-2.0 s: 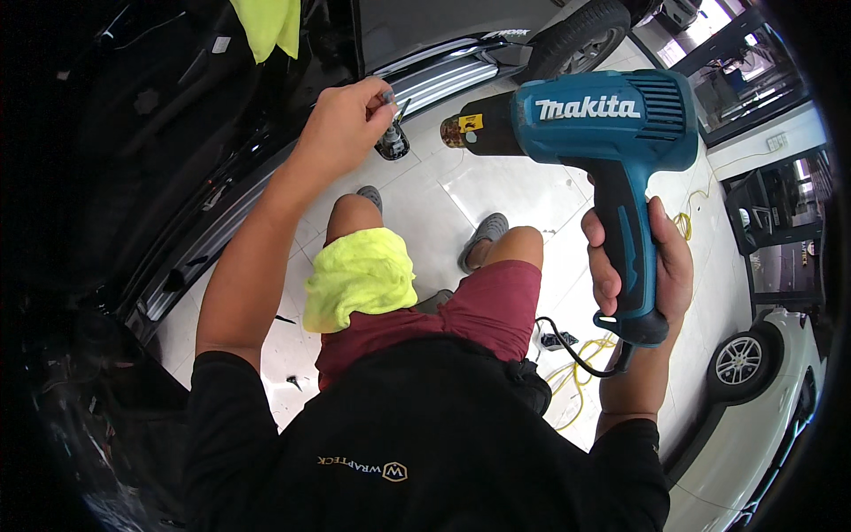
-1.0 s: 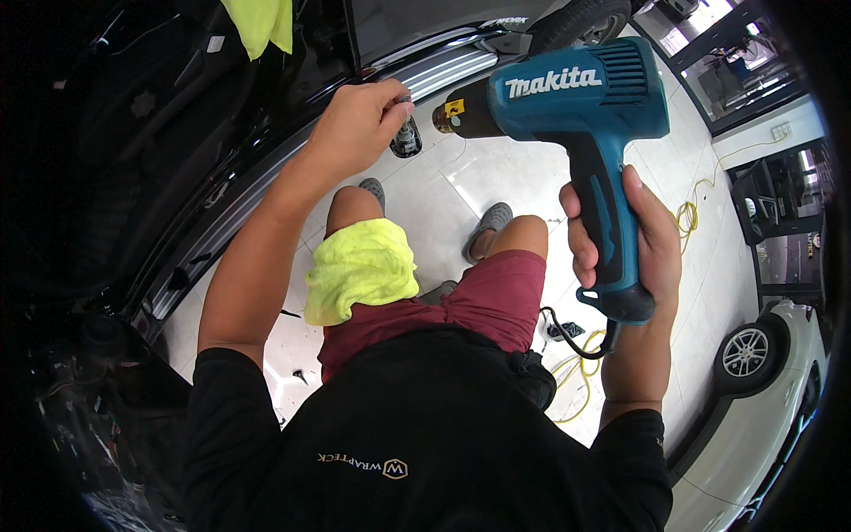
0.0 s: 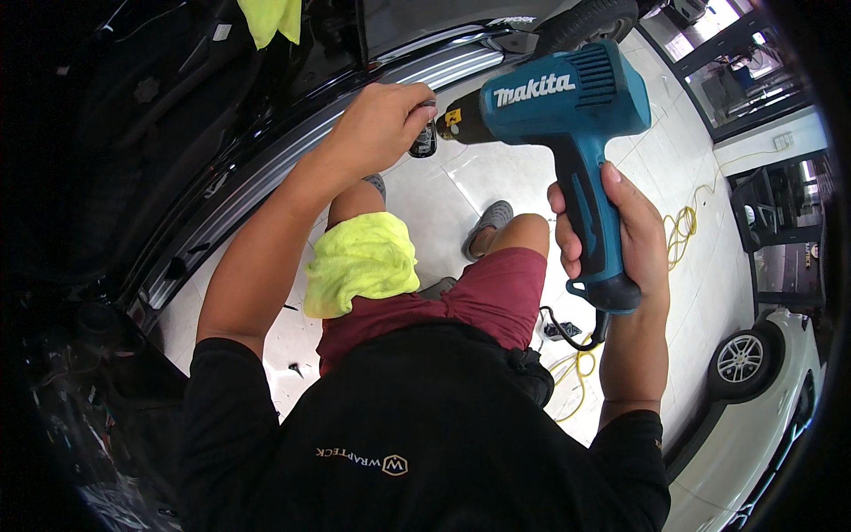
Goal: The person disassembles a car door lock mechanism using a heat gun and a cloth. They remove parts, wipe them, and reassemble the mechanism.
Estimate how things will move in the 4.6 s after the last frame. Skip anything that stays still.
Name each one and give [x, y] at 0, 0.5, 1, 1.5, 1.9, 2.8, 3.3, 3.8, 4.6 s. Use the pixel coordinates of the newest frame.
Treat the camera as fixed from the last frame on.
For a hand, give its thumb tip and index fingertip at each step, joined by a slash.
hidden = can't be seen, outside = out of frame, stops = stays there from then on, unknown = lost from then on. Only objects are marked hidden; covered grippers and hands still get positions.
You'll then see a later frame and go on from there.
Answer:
teal Makita heat gun: [566, 117] [549, 122] [546, 127] [536, 139] [528, 134] [541, 130] [552, 145] [561, 133] [532, 152]
door lock cylinder with black cap and metal rod: [423, 138] [415, 147] [417, 140] [403, 130] [401, 128] [406, 130] [427, 129] [434, 131] [424, 137]
left hand: [432, 109]/[429, 101] [422, 121]/[419, 110] [423, 115]/[422, 103] [414, 94]/[402, 94] [417, 89]/[401, 92] [408, 104]/[396, 102] [417, 106]/[412, 105] [433, 104]/[425, 103] [443, 95]/[429, 96]
right hand: [614, 162]/[570, 185] [590, 162]/[550, 185] [593, 166]/[552, 182] [581, 187]/[537, 192] [567, 185]/[524, 182] [574, 176]/[536, 181] [574, 178]/[536, 183] [581, 176]/[542, 177] [572, 198]/[529, 207]

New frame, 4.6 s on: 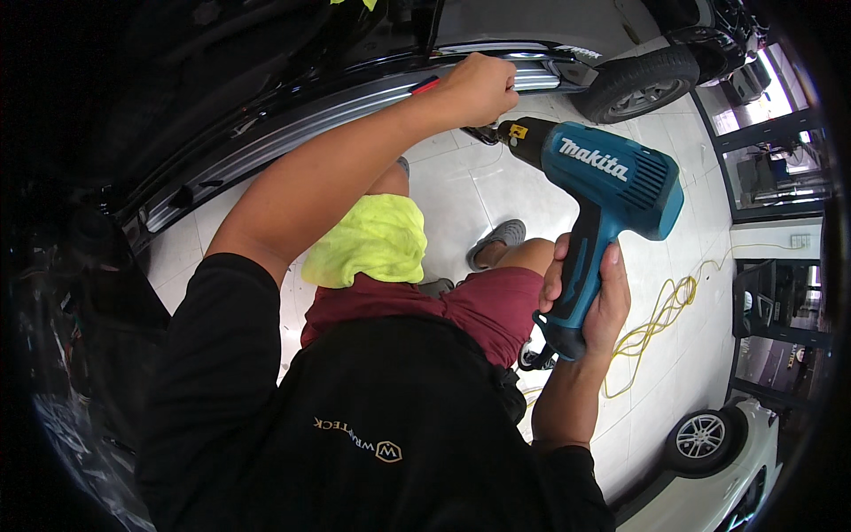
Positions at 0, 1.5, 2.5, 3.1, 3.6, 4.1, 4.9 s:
teal Makita heat gun: [598, 186] [509, 308] hidden hidden hidden hidden [559, 306]
door lock cylinder with black cap and metal rod: [481, 133] [572, 153] [602, 173] [592, 186] [583, 190] [576, 197] [546, 182]
left hand: [514, 98]/[499, 93] [561, 108]/[560, 110] [575, 169]/[574, 152] [574, 197]/[582, 179] [571, 221]/[586, 202] [563, 221]/[573, 203] [564, 137]/[557, 134]
right hand: [624, 245]/[578, 241] [515, 312]/[516, 315] [621, 183]/[609, 159] [610, 184]/[601, 170] [604, 178]/[589, 166] [597, 175]/[585, 170] [567, 191]/[548, 159]

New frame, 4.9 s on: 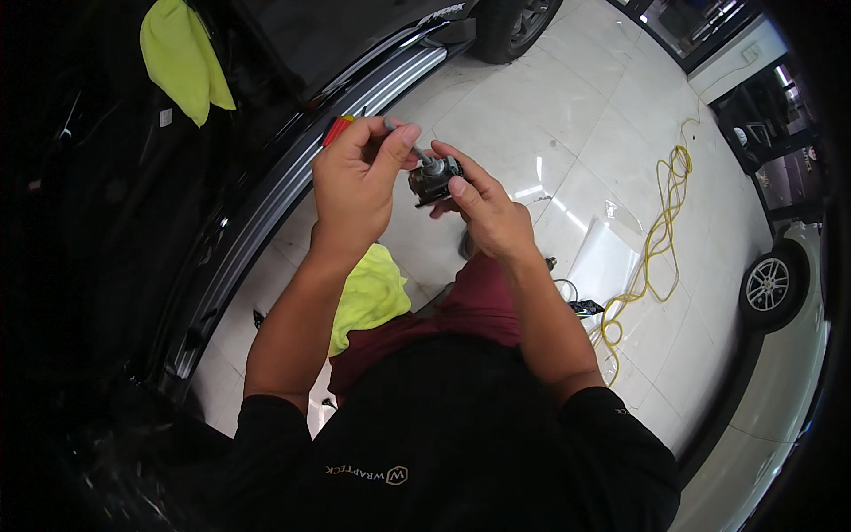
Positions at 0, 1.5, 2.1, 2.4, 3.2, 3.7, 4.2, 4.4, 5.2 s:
door lock cylinder with black cap and metal rod: [433, 177] [431, 192] [431, 196] [434, 195] [414, 205] [416, 201] [402, 226] [397, 232] [393, 233]
left hand: [414, 131]/[411, 131] [392, 137]/[392, 146] [409, 150]/[406, 159] [417, 158]/[411, 162] [349, 172]/[361, 177] [406, 223]/[398, 197] [384, 222]/[392, 214] [373, 220]/[394, 224] [372, 208]/[402, 219]
right hand: [460, 171]/[436, 148] [441, 196]/[428, 164] [428, 213]/[427, 171] [426, 222]/[430, 173] [424, 224]/[416, 183] [420, 223]/[425, 179] [410, 202]/[402, 204] [416, 215]/[405, 213] [415, 226]/[402, 212]

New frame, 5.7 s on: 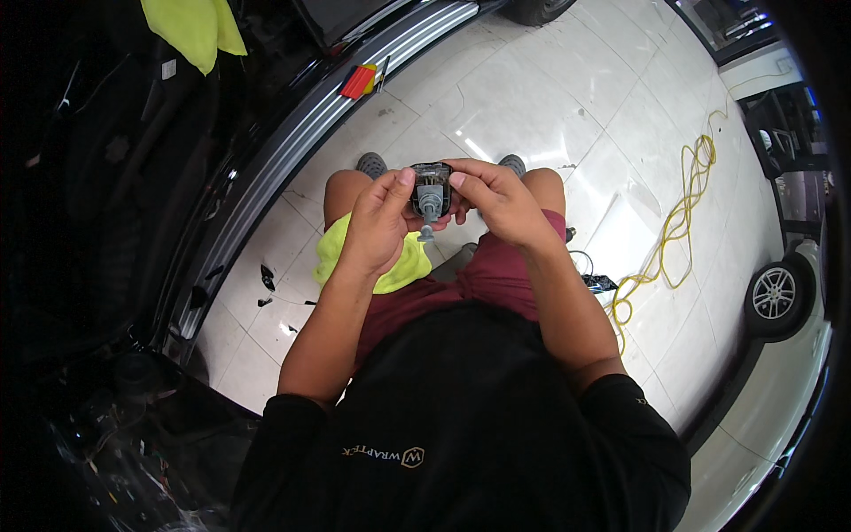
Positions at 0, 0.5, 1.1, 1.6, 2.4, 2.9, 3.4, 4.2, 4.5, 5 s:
teal Makita heat gun: [569, 234] [569, 234] [569, 234] [569, 234] [569, 234] [569, 234] [569, 234] [584, 215] [655, 159] [612, 207]
door lock cylinder with black cap and metal rod: [429, 193] [424, 183] [438, 170] [443, 166] [467, 156] [513, 130] [472, 102] [433, 78] [417, 84] [300, 98]
left hand: [404, 169]/[435, 177] [402, 186]/[424, 176] [416, 173]/[432, 171] [428, 175]/[439, 170] [430, 161]/[444, 175] [484, 152]/[489, 171] [457, 111]/[462, 124] [436, 119]/[440, 135] [418, 146]/[417, 154] [335, 154]/[335, 160]
right hand: [454, 176]/[434, 172] [452, 166]/[435, 163] [448, 188]/[439, 154] [449, 190]/[447, 152] [483, 154]/[478, 145] [520, 131]/[523, 114] [540, 290]/[551, 285] [581, 235]/[581, 228] [664, 231]/[631, 198] [572, 327]/[564, 236]

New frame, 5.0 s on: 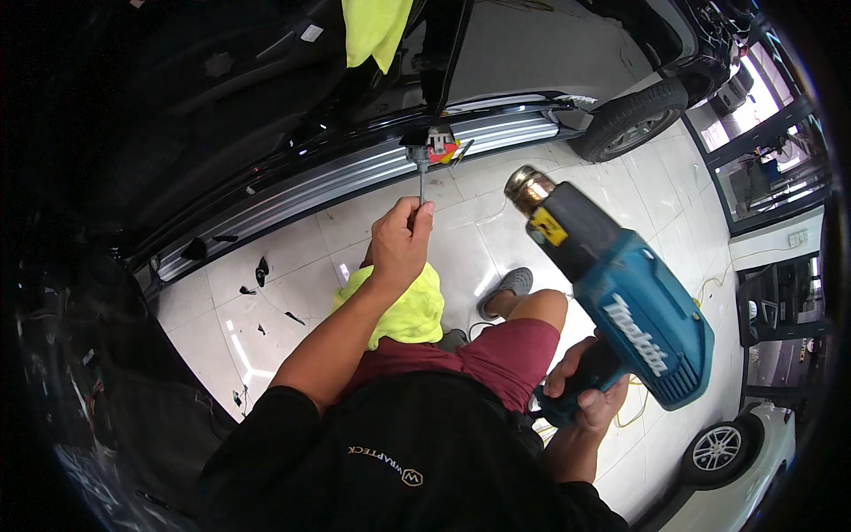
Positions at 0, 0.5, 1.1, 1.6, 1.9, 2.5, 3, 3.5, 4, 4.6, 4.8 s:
teal Makita heat gun: [622, 319] [588, 295] [578, 292] [584, 295] [582, 293] [578, 292] [567, 297] [566, 291] [567, 287] [572, 305] [532, 339]
door lock cylinder with black cap and metal rod: [427, 148] [443, 151] [447, 150] [454, 151] [452, 152] [453, 152] [450, 154] [446, 153] [445, 153] [517, 180] [544, 194]
left hand: [431, 207]/[425, 211] [449, 212]/[442, 218] [453, 213]/[446, 218] [459, 216]/[452, 221] [458, 217]/[450, 222] [458, 216]/[451, 222] [455, 217]/[448, 223] [450, 219]/[445, 223] [451, 219]/[445, 225] [500, 222]/[499, 232] [528, 229]/[527, 239]
right hand: [577, 388]/[581, 333] [562, 350]/[558, 311] [541, 342]/[549, 311] [549, 344]/[553, 321] [546, 343]/[551, 317] [544, 346]/[549, 316] [535, 350]/[542, 315] [535, 342]/[544, 311] [536, 341]/[543, 311] [568, 322]/[573, 317] [533, 350]/[537, 349]

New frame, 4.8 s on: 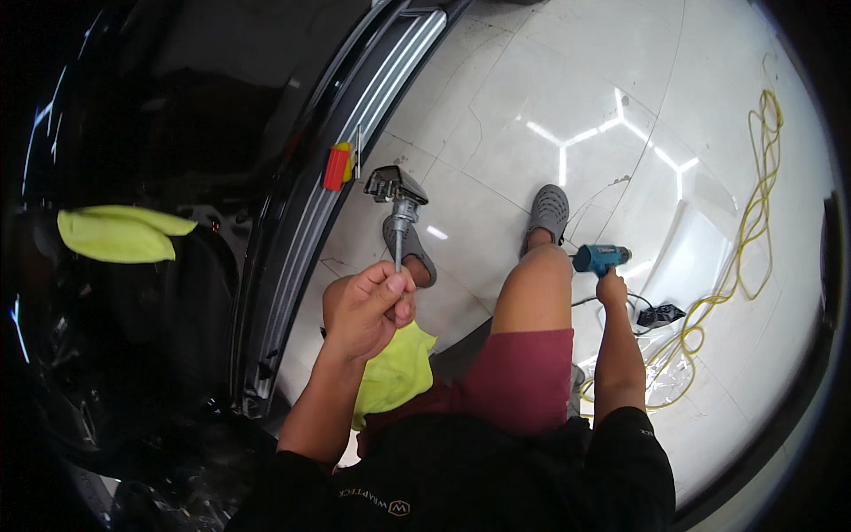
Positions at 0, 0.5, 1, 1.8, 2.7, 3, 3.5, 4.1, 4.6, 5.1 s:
teal Makita heat gun: [600, 261] [602, 315] [602, 315] [602, 315] [602, 315] [602, 315] [602, 315] hidden hidden hidden
door lock cylinder with black cap and metal rod: [399, 194] [467, 216] [392, 354] [382, 378] [383, 353] [372, 354] [367, 357] [348, 396] [340, 404] [326, 411]
left hand: [396, 275]/[406, 286] [455, 308]/[464, 317] [417, 426]/[428, 427] [397, 424]/[403, 417] [337, 357]/[365, 348] [350, 352]/[376, 342] [361, 377]/[370, 342] [352, 403]/[307, 391] [353, 437]/[322, 372] [356, 416]/[284, 403]
right hand: [603, 279]/[610, 272] [588, 218]/[585, 196] [397, 350]/[394, 311] [364, 381]/[364, 353] [395, 351]/[371, 347] [386, 355]/[364, 352] [382, 366]/[361, 348] [374, 424]/[362, 362] [380, 416]/[325, 400] [376, 426]/[368, 381]

